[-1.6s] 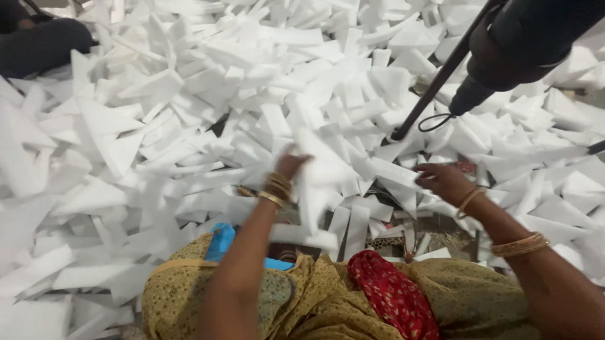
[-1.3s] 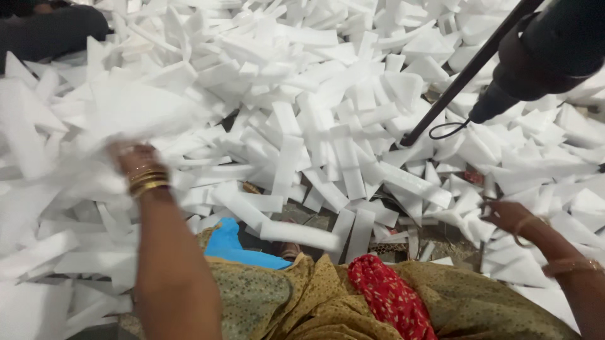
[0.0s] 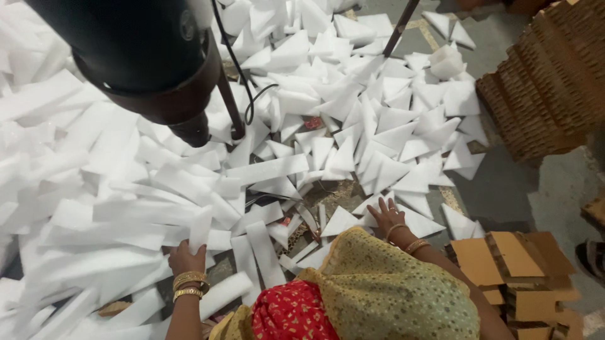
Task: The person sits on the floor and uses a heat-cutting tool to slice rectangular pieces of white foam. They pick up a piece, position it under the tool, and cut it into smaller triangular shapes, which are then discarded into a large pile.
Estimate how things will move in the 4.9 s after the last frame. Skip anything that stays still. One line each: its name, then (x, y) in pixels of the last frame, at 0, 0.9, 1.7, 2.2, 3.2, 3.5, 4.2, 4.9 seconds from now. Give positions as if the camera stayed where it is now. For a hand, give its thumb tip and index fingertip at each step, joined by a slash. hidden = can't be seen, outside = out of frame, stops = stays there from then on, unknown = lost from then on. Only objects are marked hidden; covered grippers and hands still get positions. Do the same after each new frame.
white foam strip: (199, 229) (244, 251) (247, 269) (249, 265) (236, 188) (239, 215) (258, 280) (244, 266)
white foam triangle: (416, 223) (301, 187) (268, 233) (268, 229) (248, 137) (253, 160) (271, 229) (270, 242)
left hand: (206, 246)/(188, 240) (239, 238)/(233, 207) (239, 247)/(218, 215) (247, 247)/(224, 214) (184, 133)/(211, 114) (188, 170)/(202, 139) (234, 248)/(222, 214) (210, 242)/(218, 219)
right hand: (375, 225)/(368, 203) (309, 209)/(293, 161) (264, 227)/(249, 194) (263, 225)/(247, 190) (238, 113)/(225, 85) (241, 139)/(224, 106) (261, 218)/(239, 185) (268, 234)/(248, 202)

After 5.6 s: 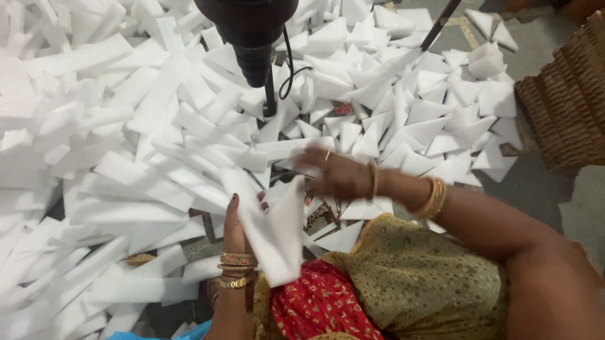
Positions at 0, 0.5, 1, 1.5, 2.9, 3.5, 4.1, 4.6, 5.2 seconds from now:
white foam strip: (253, 227) (246, 226) (253, 226) (272, 230) (267, 160) (286, 223) (286, 239) (266, 216) (247, 194)
white foam triangle: (287, 222) (281, 224) (287, 222) (308, 240) (304, 170) (324, 235) (320, 249) (300, 230) (283, 211)
white foam triangle: hidden hidden (308, 141) (297, 185) (295, 113) (308, 172) (310, 194) (292, 174) (275, 144)
left hand: (233, 197)/(251, 190) (222, 199)/(243, 191) (231, 196)/(226, 177) (262, 200)/(240, 171) (248, 93)/(256, 79) (257, 167)/(264, 137) (265, 191)/(262, 163) (281, 216)/(251, 171) (261, 174)/(246, 137)
right hand: (309, 197)/(298, 187) (356, 185)/(337, 169) (318, 132)/(313, 115) (306, 174)/(291, 147) (293, 87)/(279, 71) (309, 154)/(294, 128) (299, 176)/(283, 153) (298, 165)/(296, 136) (292, 178)/(291, 146)

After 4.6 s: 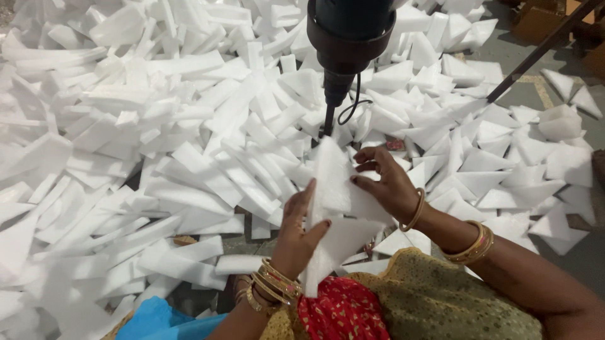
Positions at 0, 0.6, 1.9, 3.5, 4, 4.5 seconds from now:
white foam strip: (315, 222) (303, 198) (307, 217) (307, 201) hidden hidden
white foam triangle: (343, 241) (331, 220) (333, 235) (330, 213) hidden hidden
white foam triangle: (345, 189) (336, 160) (333, 184) (323, 188) hidden hidden
left hand: (329, 224)/(310, 180) (320, 182)/(312, 150) (318, 234)/(303, 184) (315, 207)/(309, 182) (72, 233)/(79, 227) (212, 226)/(205, 212)
right hand: (351, 183)/(354, 158) (343, 193)/(349, 165) (335, 219)/(339, 177) (337, 218)/(332, 203) (340, 237)/(327, 225) (369, 209)/(363, 198)

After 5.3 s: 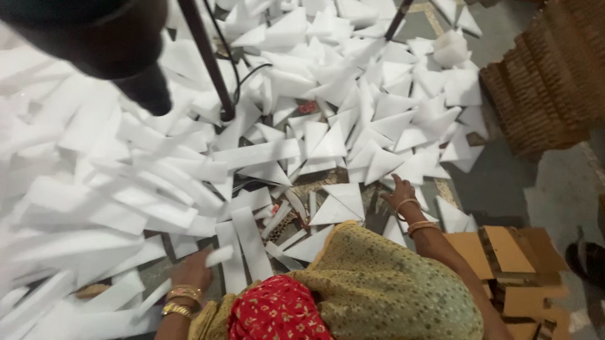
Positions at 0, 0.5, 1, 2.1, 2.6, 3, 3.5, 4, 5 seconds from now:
curved white foam strip: (184, 279) (211, 247) (245, 231) (248, 217) (254, 211) (257, 272) outside hidden outside
white foam triangle: (452, 217) (452, 217) (452, 217) hidden (429, 213) (361, 177) (193, 240) (202, 243) (216, 256)
left hand: (204, 270)/(213, 254) (188, 248)/(175, 237) (209, 240)/(198, 231) (215, 244)/(204, 232) (218, 237)/(209, 227) (210, 227)/(204, 207) (228, 220)/(204, 203) (160, 234)/(141, 210) (203, 237)/(178, 208)
right hand: (382, 193)/(395, 172) (388, 178)/(411, 171) (396, 179)/(415, 169) (455, 225)/(465, 223) (421, 220)/(434, 213) (370, 163)/(370, 142) (257, 221)/(247, 191) (265, 223)/(260, 207) (255, 236)/(233, 203)

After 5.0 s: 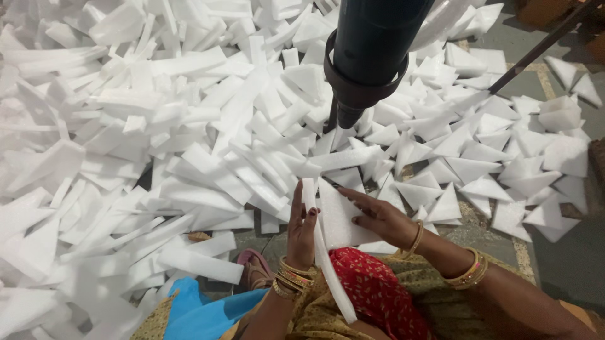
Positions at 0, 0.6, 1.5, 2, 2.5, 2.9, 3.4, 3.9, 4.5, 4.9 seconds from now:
curved white foam strip: (323, 253) (326, 257) (337, 202) (336, 213) (334, 232) (309, 211) (286, 212) (299, 216) (303, 215) (307, 219)
white foam triangle: (342, 219) (340, 221) (355, 169) (356, 173) (354, 197) (329, 216) (315, 220) (324, 231) (329, 222) (328, 242)
white foam triangle: hidden hidden (392, 245) (392, 245) (392, 245) (392, 245) (392, 245) (366, 254) (336, 229) (286, 276)
left hand: (314, 210)/(299, 182) (312, 208)/(302, 184) (315, 151)/(324, 130) (319, 157)/(321, 134) (320, 180)/(318, 155) (299, 182)/(313, 172) (278, 189)/(273, 177) (295, 192)/(293, 176) (301, 190)/(286, 170) (302, 192)/(286, 170)
right hand: (354, 221)/(340, 189) (355, 220)/(340, 192) (365, 171)/(356, 141) (363, 175)/(352, 145) (359, 194)/(345, 164) (345, 213)/(341, 208) (379, 198)/(377, 189) (368, 237)/(367, 230) (371, 168)/(382, 145) (342, 200)/(342, 182)

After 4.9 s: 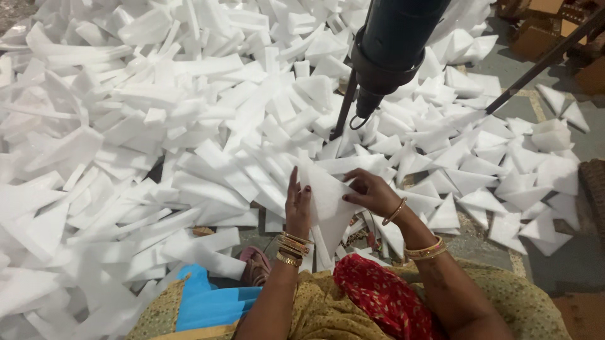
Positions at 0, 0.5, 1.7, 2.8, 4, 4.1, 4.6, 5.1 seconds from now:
curved white foam strip: (313, 215) (310, 214) (319, 218) (346, 181) (318, 214) (319, 207) (251, 171) hidden
white foam triangle: (333, 236) (337, 226) (341, 234) (374, 203) (339, 227) (339, 220) (276, 186) hidden
white foam triangle: (331, 196) (339, 186) (333, 193) (429, 133) (356, 185) (359, 178) (271, 156) hidden
left hand: (309, 189)/(294, 169) (304, 187)/(297, 171) (311, 188)/(310, 170) (335, 138)/(341, 127) (316, 189)/(306, 170) (324, 194)/(308, 172) (212, 180)/(201, 173) (164, 184)/(170, 181)
right hand: (346, 199)/(346, 183) (350, 194)/(344, 180) (346, 192)/(339, 171) (377, 148)/(368, 126) (343, 181)/(336, 160) (348, 176)/(343, 154) (364, 178)/(362, 170) (375, 204)/(377, 201)

